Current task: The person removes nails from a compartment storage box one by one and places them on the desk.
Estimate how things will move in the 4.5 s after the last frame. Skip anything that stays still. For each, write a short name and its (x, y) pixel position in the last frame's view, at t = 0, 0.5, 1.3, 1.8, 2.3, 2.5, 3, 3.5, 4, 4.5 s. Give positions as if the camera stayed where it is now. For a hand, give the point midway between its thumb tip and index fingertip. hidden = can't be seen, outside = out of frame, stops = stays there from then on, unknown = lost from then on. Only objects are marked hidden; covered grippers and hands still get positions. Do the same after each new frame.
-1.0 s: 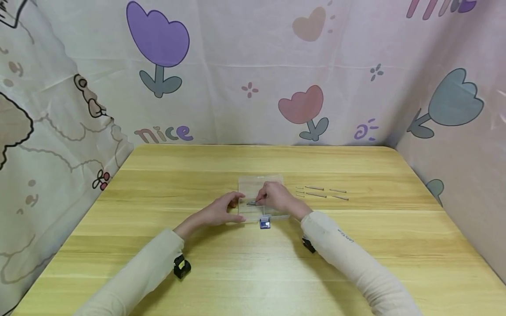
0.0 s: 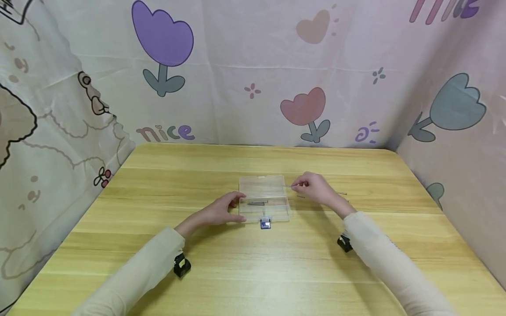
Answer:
long metal nail: (287, 186) (312, 189) (336, 203) (339, 207) stops
right hand: (289, 189) (314, 192) (339, 206) (338, 210) (339, 209) (339, 209) (338, 209) (336, 206) (296, 199) (265, 202)

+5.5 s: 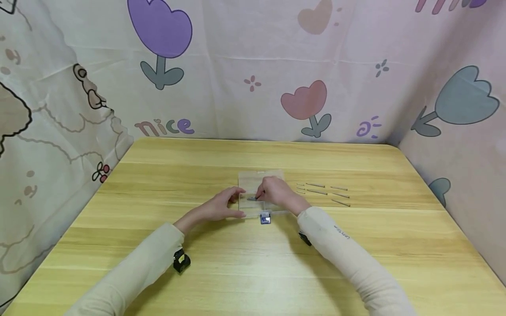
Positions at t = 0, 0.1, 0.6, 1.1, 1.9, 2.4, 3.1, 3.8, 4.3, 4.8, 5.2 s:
long metal nail: hidden hidden (254, 198) (254, 194) (272, 186) (299, 178) (340, 178) (358, 190) (361, 193) stops
right hand: (251, 201) (251, 202) (251, 202) (251, 201) (269, 188) (301, 180) (342, 181) (360, 191) (362, 194) stops

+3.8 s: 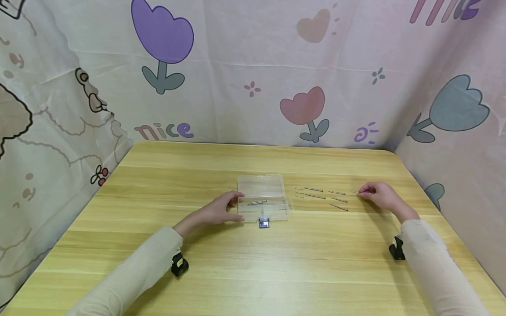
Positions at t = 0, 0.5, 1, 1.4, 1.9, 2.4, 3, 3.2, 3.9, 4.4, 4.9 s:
right hand: (358, 195) (360, 199) (360, 200) (360, 200) (360, 198) (359, 197) (317, 186) (294, 193) (258, 203) (252, 205) (252, 205)

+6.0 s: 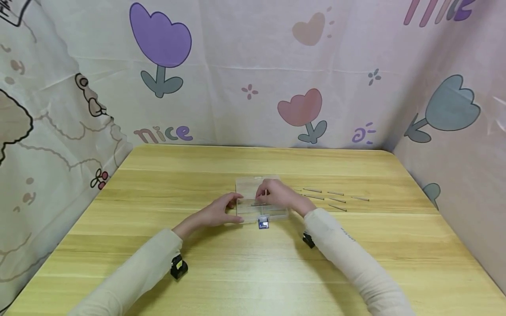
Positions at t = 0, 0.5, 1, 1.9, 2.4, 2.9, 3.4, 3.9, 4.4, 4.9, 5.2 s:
long metal nail: (252, 199) (264, 191) (294, 187) (350, 197) (362, 206) stops
right hand: (251, 202) (263, 194) (293, 189) (350, 199) (364, 209) (362, 209) (361, 209) (361, 209) (363, 208) (357, 191) (330, 195)

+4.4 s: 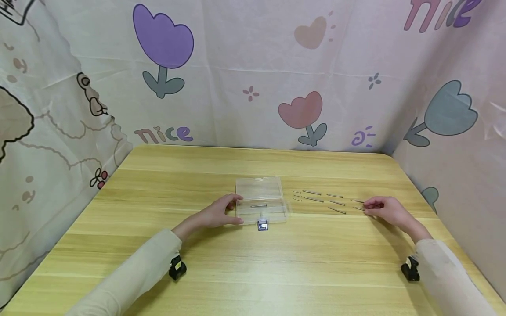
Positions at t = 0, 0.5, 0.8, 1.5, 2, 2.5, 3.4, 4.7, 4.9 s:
long metal nail: (259, 206) (259, 206) (259, 206) (259, 206) (259, 206) (259, 206) (259, 206) (296, 200) (311, 202)
right hand: (362, 210) (357, 194) (330, 197) (275, 201) (260, 203) (255, 208) (255, 208) (298, 202) (312, 204)

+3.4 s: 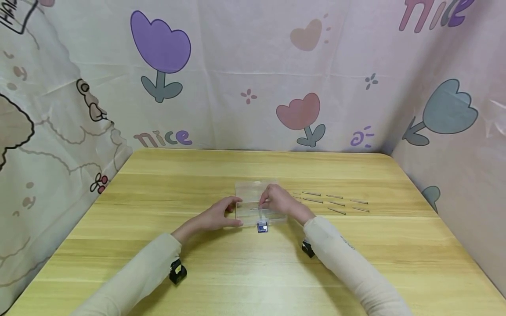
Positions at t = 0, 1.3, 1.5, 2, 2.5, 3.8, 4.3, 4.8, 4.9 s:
long metal nail: (258, 208) (295, 201) (310, 203) (341, 208) (357, 216) stops
right hand: (254, 210) (297, 203) (311, 205) (342, 211) (359, 220) stops

